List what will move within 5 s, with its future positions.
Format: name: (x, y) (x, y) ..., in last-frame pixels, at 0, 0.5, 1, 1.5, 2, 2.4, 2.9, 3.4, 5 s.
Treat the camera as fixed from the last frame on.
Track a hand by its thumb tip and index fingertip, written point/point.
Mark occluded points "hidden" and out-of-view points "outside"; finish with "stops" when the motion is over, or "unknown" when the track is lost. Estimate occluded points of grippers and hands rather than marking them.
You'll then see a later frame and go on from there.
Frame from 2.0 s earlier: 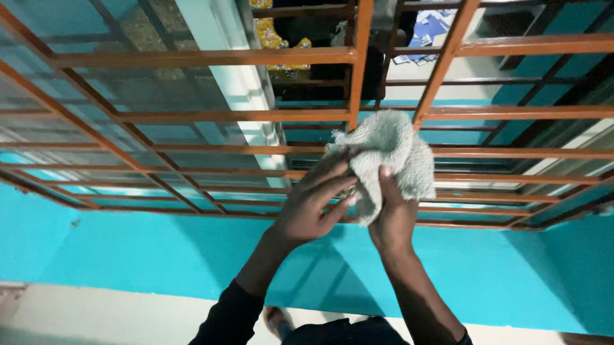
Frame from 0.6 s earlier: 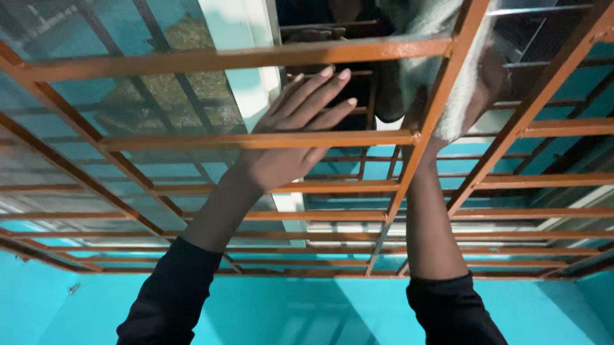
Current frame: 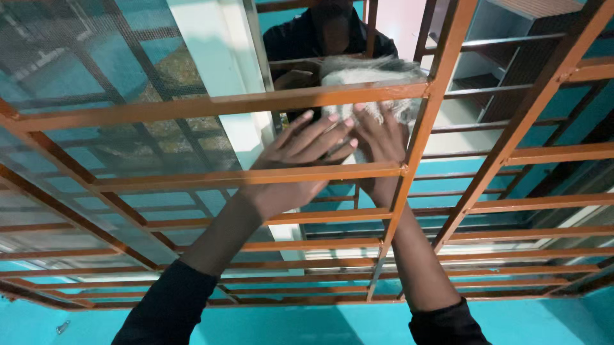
grey-white woven cleaning cloth: (372, 101) (371, 86) (353, 19) (342, 20) (339, 118) (325, 12) (331, 100) (331, 36) (329, 112)
left hand: (340, 174)/(358, 141) (348, 154)/(340, 107) (343, 73)/(323, 16) (330, 91)/(313, 37) (310, 170)/(320, 154) (317, 62)/(293, 17) (302, 140)/(304, 115) (307, 102)/(305, 65) (291, 156)/(295, 139)
right hand: (339, 146)/(349, 118) (344, 128)/(351, 95) (329, 48)/(340, 16) (313, 59)/(326, 32) (323, 146)/(312, 128) (296, 63)/(297, 3) (322, 133)/(312, 106) (324, 88)/(317, 57) (323, 134)/(307, 114)

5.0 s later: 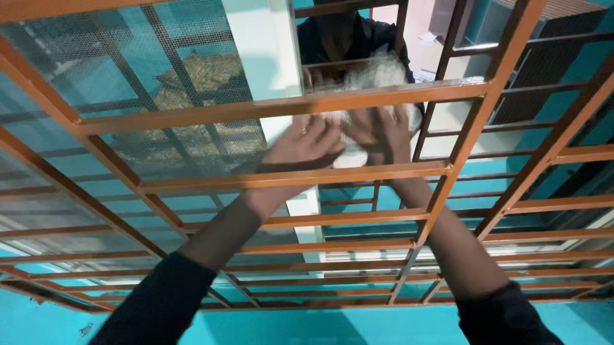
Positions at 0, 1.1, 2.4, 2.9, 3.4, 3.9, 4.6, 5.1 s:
grey-white woven cleaning cloth: (363, 113) (358, 172) (356, 168) (356, 213) (359, 187) (360, 206) (352, 223) (353, 232)
left hand: (326, 157)/(331, 139) (315, 173)/(318, 177) (347, 243)/(340, 206) (347, 236)/(345, 234) (343, 213)/(337, 197) (351, 222)/(339, 207) (362, 235)/(362, 236) (348, 239)/(352, 238)
right hand: (354, 135)/(339, 115) (359, 189)/(339, 172) (357, 195)/(343, 168) (360, 231)/(345, 220) (354, 205)/(341, 190) (375, 235)/(373, 218) (365, 229)/(360, 218) (364, 235)/(360, 229)

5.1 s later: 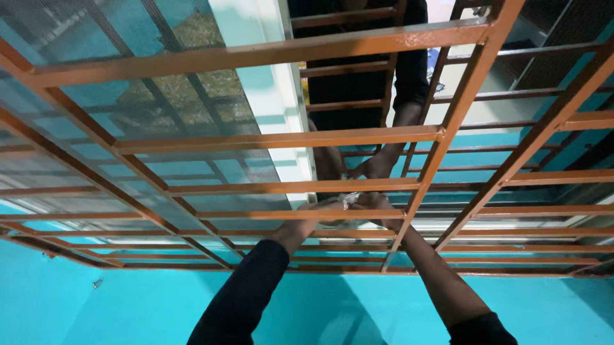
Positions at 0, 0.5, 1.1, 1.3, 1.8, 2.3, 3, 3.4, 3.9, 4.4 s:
grey-white woven cleaning cloth: (347, 201) (365, 162) (355, 201) (351, 203) (380, 152) (386, 163) (394, 195) (410, 174) (419, 118) (421, 98)
left hand: (340, 208)/(345, 207) (349, 193)/(349, 158) (345, 225)/(344, 205) (348, 225)/(347, 200) (353, 183)/(346, 145) (361, 202)/(360, 178) (365, 207)/(360, 197) (360, 207)/(357, 191) (364, 200)/(364, 174) (364, 193)/(365, 157)
right hand: (359, 204)/(356, 199) (377, 167)/(376, 153) (358, 205)/(359, 188) (362, 207)/(360, 196) (381, 152)/(388, 146) (368, 184)/(376, 163) (385, 210)/(386, 193) (407, 178)/(428, 163) (397, 132)/(429, 110) (404, 108)/(433, 77)

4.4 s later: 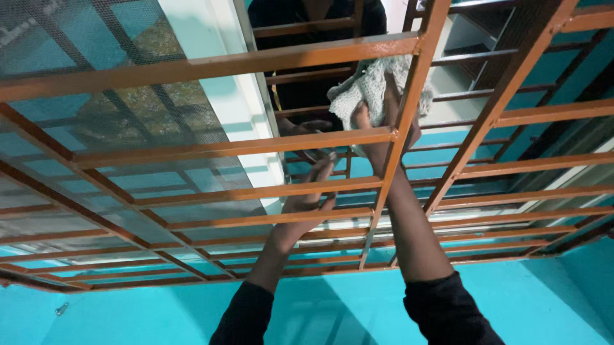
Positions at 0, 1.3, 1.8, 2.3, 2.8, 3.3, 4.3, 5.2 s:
grey-white woven cleaning cloth: (380, 102) (360, 203) (379, 203) (409, 244) (411, 252) (405, 278) (396, 247) (407, 232)
left hand: (334, 194)/(332, 159) (340, 207)/(336, 205) (337, 204)/(329, 202) (358, 277)/(363, 268) (402, 291)/(394, 253) (392, 275)/(392, 265) (401, 271)/(388, 254) (387, 221)/(390, 223)
right hand: (366, 111)/(388, 83) (350, 215)/(345, 200) (375, 213)/(392, 200) (401, 266)/(428, 257) (422, 291)/(418, 281) (427, 326)/(418, 274) (426, 293)/(411, 248) (494, 270)/(475, 254)

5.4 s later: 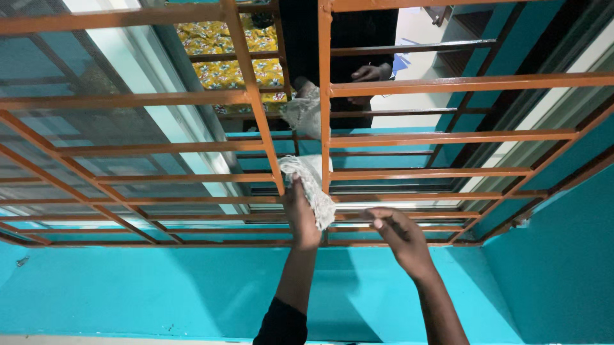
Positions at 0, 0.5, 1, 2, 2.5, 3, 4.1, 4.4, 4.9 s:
grey-white woven cleaning cloth: (309, 188) (317, 147) (341, 137) (338, 137) (358, 55) (349, 63) (375, 14) (401, 56) (351, 44)
left hand: (295, 181)/(304, 177) (306, 143)/(317, 146) (325, 140)/(333, 147) (324, 146)/(328, 151) (340, 68)/(346, 68) (334, 89)/(331, 70) (368, 73)/(382, 43) (379, 106)/(392, 79) (350, 84)/(351, 59)
right hand: (377, 222)/(369, 214) (365, 186)/(364, 175) (338, 156)/(336, 145) (355, 153)/(335, 128) (360, 93)/(371, 42) (354, 86)/(358, 52) (380, 58)/(407, 17) (389, 87)/(411, 47) (351, 76)/(369, 27)

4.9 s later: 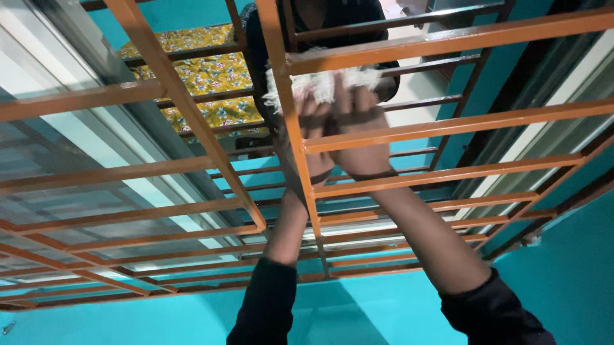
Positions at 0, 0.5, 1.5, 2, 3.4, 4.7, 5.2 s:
grey-white woven cleaning cloth: (324, 88) (369, 80) (359, 105) (355, 118) (337, 95) (309, 102) (315, 97)
left hand: (329, 128)/(327, 103) (356, 129)/(370, 105) (350, 152)/(360, 124) (348, 164)/(357, 139) (343, 136)/(341, 110) (330, 144)/(310, 119) (319, 141)/(314, 115)
right hand: (328, 120)/(340, 72) (369, 116)/(387, 70) (359, 131)/(380, 80) (361, 145)/(375, 94) (343, 127)/(369, 75) (314, 133)/(325, 85) (322, 132)/(343, 81)

